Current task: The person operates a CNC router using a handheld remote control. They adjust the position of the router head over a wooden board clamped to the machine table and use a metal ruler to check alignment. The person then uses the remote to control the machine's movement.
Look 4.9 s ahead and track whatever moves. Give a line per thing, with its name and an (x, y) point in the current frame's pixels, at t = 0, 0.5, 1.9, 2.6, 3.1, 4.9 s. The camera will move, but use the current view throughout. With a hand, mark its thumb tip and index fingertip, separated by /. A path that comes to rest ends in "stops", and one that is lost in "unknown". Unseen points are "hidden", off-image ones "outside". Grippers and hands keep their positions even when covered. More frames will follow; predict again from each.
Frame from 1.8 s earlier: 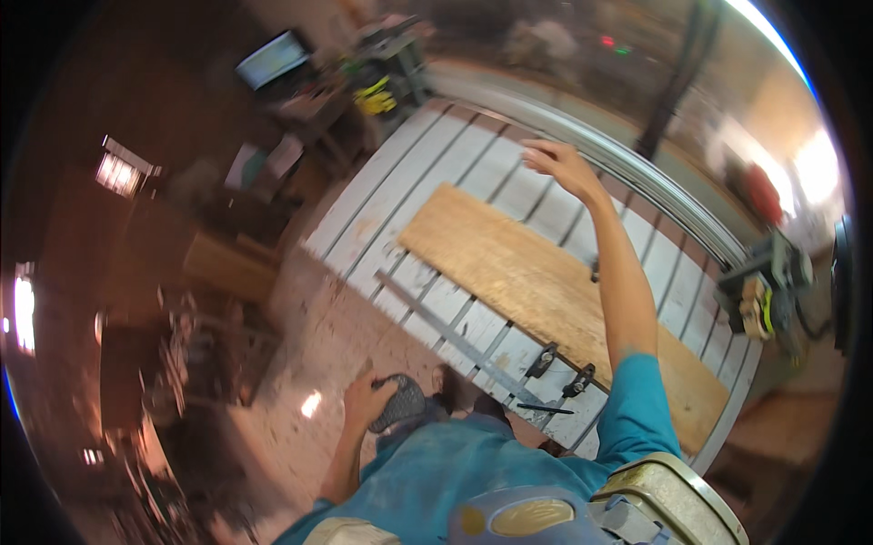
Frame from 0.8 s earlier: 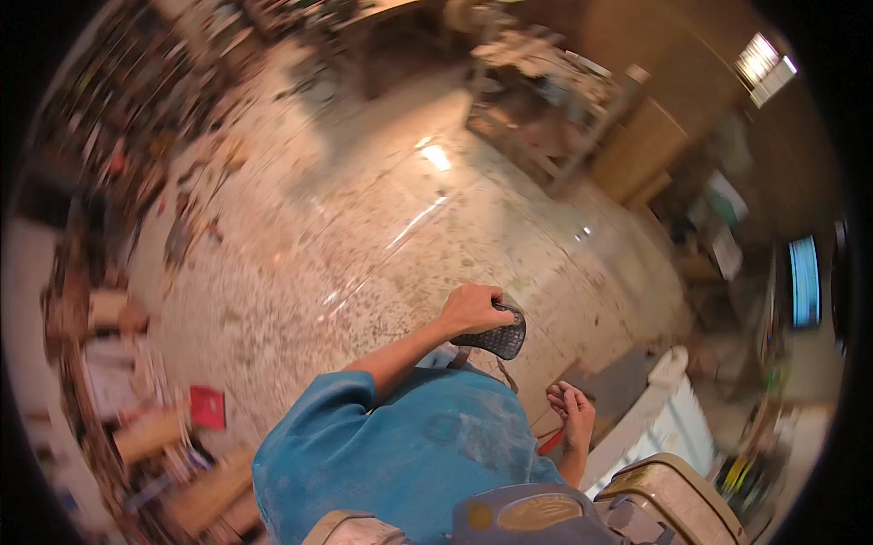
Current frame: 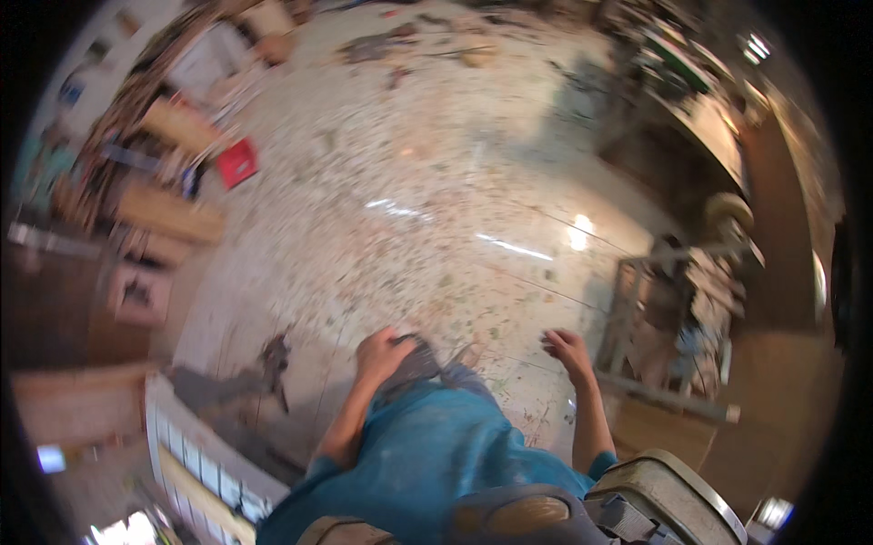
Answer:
black mini keyboard remote: (413, 362) (413, 379) (300, 421) (319, 373) (290, 385) (243, 476)
cordless air blower: (276, 362) (276, 362) (276, 362) (280, 369) (226, 319) (130, 516)
left hand: (415, 344)/(400, 345) (406, 363)/(394, 366) (288, 419)/(308, 426) (309, 371)/(329, 374) (282, 393)/(300, 396) (241, 487)/(253, 487)
right hand: (550, 332)/(544, 333) (501, 331)/(500, 334) (288, 325)/(279, 320) (290, 353)/(289, 352) (233, 292)/(237, 291) (124, 514)/(124, 508)

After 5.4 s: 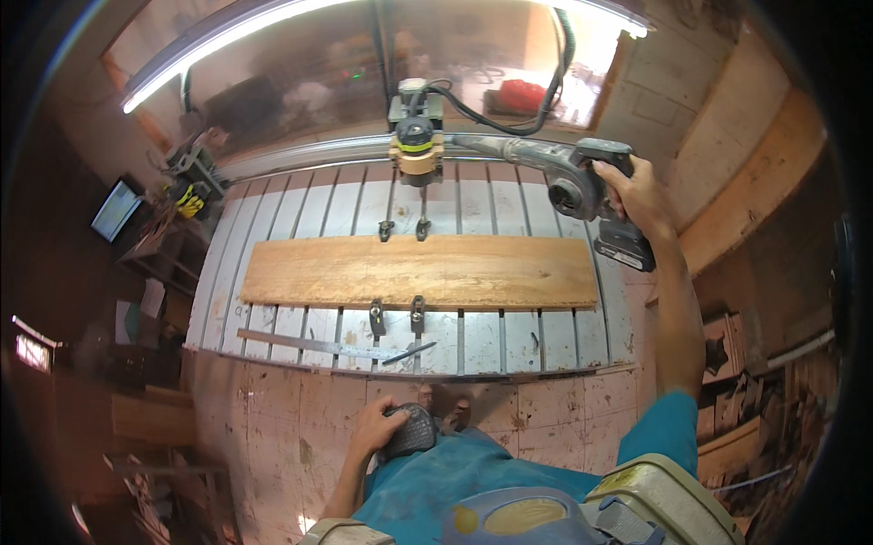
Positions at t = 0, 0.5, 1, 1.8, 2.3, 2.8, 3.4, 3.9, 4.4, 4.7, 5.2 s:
black mini keyboard remote: (412, 429) (382, 427) (293, 417) (272, 408) (286, 384) (296, 391) (294, 396) (290, 394) (281, 394) (287, 390) (291, 396)
cordless air blower: (580, 184) (576, 184) (321, 160) (211, 258) (300, 410) (382, 350) (417, 340) (384, 281) (405, 250) (386, 253) (352, 278)
left hand: (406, 414)/(397, 411) (377, 409)/(371, 406) (286, 401)/(288, 397) (263, 392)/(266, 392) (286, 368)/(287, 364) (296, 373)/(294, 371) (292, 378)/(291, 378) (289, 377)/(290, 375) (277, 374)/(277, 375) (285, 371)/(285, 371) (288, 377)/(288, 375)
right hand: (599, 165)/(601, 175) (641, 177)/(644, 194) (325, 140)/(335, 130) (248, 252)/(259, 239) (408, 470)/(415, 470) (449, 359)/(473, 363) (473, 346)/(495, 339) (417, 277)/(443, 275) (425, 244)/(449, 242) (422, 248)/(441, 245) (391, 273)/(405, 265)

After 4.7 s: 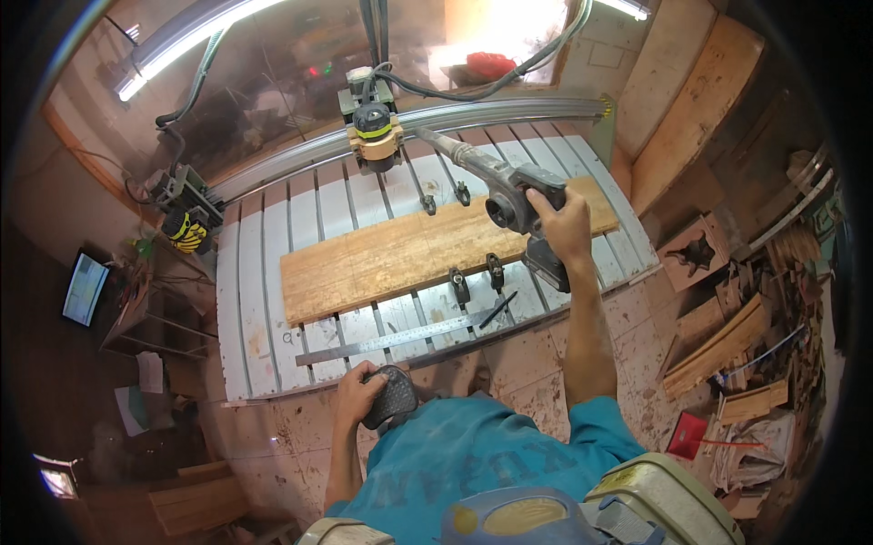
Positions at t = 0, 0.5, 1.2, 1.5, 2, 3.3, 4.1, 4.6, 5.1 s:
black mini keyboard remote: (390, 396) (399, 400) (383, 408) (375, 401) (362, 391) (427, 507) (424, 512) (434, 507) (457, 479)
cordless air blower: (514, 202) (495, 229) (512, 264) (543, 332) (561, 360) (535, 444) (519, 392) (523, 389) (536, 393)
left hand: (383, 377)/(377, 380) (391, 381)/(383, 381) (373, 389)/(368, 390) (368, 382)/(362, 384) (354, 372)/(348, 377) (424, 487)/(418, 493) (426, 498)/(405, 504) (435, 494)/(416, 498) (455, 468)/(440, 464)
right hand: (531, 195)/(537, 191) (512, 222)/(514, 215) (551, 262)/(551, 269) (583, 334)/(583, 329) (601, 374)/(601, 366) (529, 445)/(530, 451) (520, 403)/(524, 403) (522, 411)/(527, 409) (539, 412)/(540, 414)

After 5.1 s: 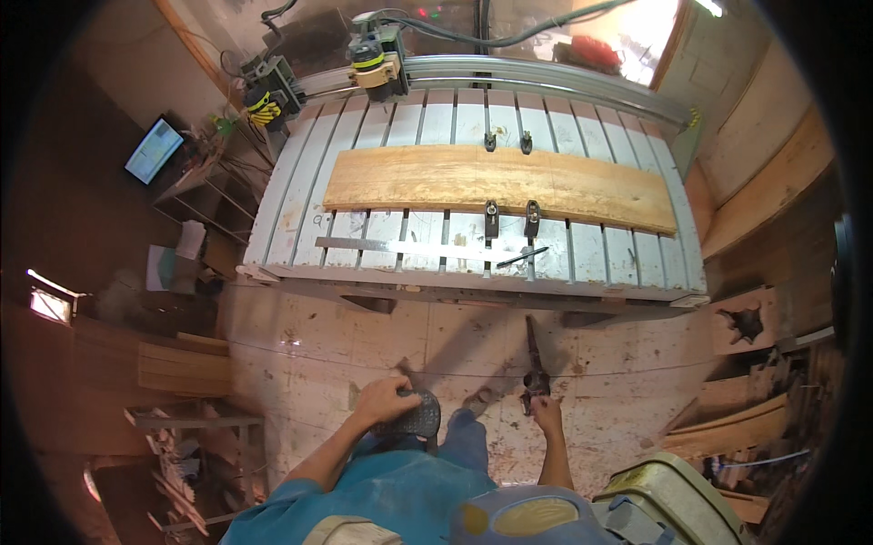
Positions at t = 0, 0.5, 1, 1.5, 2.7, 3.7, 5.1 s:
black mini keyboard remote: (415, 416) (361, 379) (340, 344) (349, 340) (355, 352) stops
left hand: (417, 402)/(406, 393) (362, 364)/(360, 357) (341, 326)/(336, 320) (345, 317)/(345, 314) (345, 335)/(352, 327) stops
right hand: (532, 398)/(532, 403) (392, 360)/(390, 356) (359, 343)/(355, 325) (366, 336)/(363, 319) (382, 336)/(375, 341) stops

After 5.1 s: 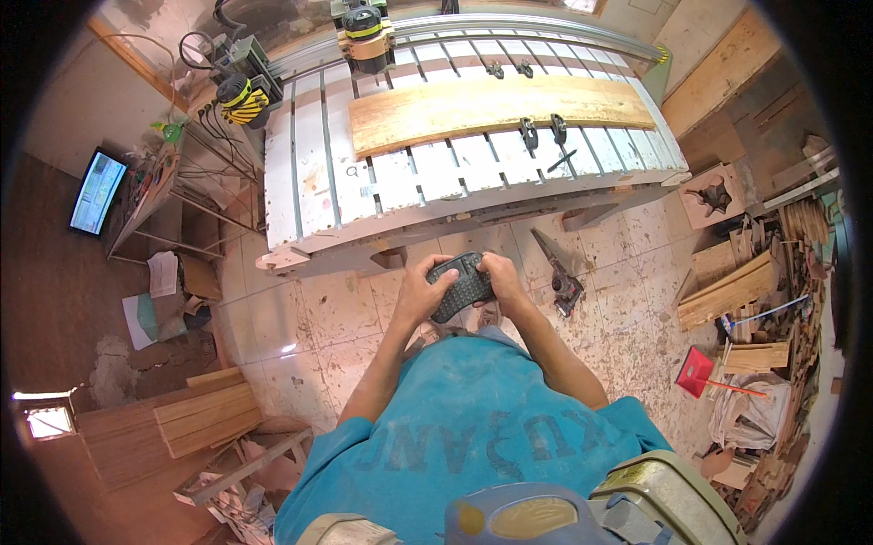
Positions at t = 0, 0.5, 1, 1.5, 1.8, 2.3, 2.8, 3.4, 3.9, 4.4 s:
black mini keyboard remote: (460, 285) (460, 285) (449, 278) (444, 279) (439, 279) (435, 283) (432, 281) (418, 230) (420, 210) (429, 210)
left hand: (454, 272)/(450, 262) (453, 273)/(450, 263) (421, 254)/(427, 253) (416, 252)/(425, 256) (411, 253)/(419, 255) (408, 257)/(417, 259) (407, 255)/(415, 258) (388, 214)/(395, 219) (390, 195)/(397, 201) (406, 190)/(409, 196)
right hand: (482, 260)/(474, 269) (482, 261)/(474, 270) (484, 265)/(457, 253) (478, 277)/(453, 256) (473, 277)/(449, 257) (470, 281)/(444, 262) (466, 279)/(443, 259) (446, 213)/(422, 209) (437, 182)/(424, 193) (443, 182)/(440, 196)

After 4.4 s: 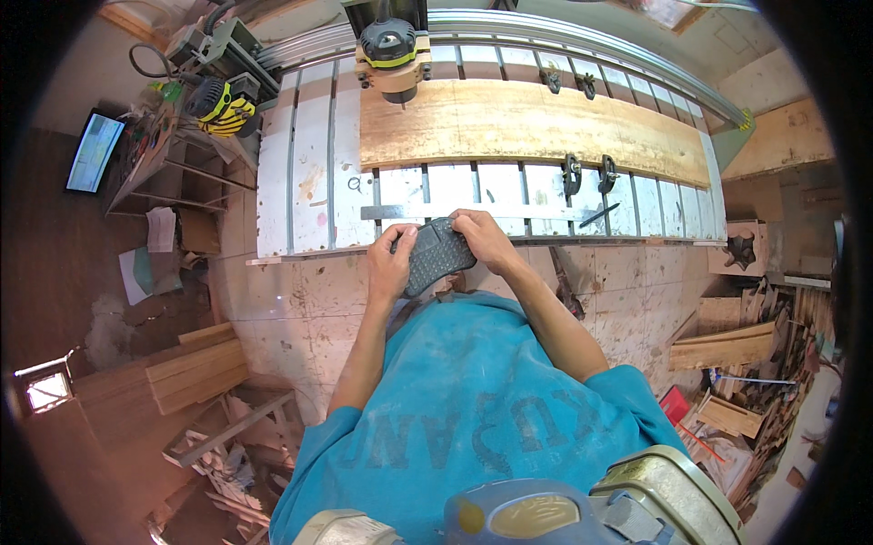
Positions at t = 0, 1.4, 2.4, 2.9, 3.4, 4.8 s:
black mini keyboard remote: (435, 253) (440, 256) (448, 257) (450, 259) (451, 259) (472, 267)
left hand: (412, 229)/(415, 231) (418, 233)/(421, 235) (427, 235)/(429, 234) (431, 237)/(431, 236) (434, 237)/(433, 238) (408, 112)/(401, 105)
right hand: (458, 222)/(452, 235) (458, 233)/(452, 238) (459, 232)/(457, 238) (462, 231)/(461, 240) (464, 229)/(464, 239) (501, 243)/(493, 254)

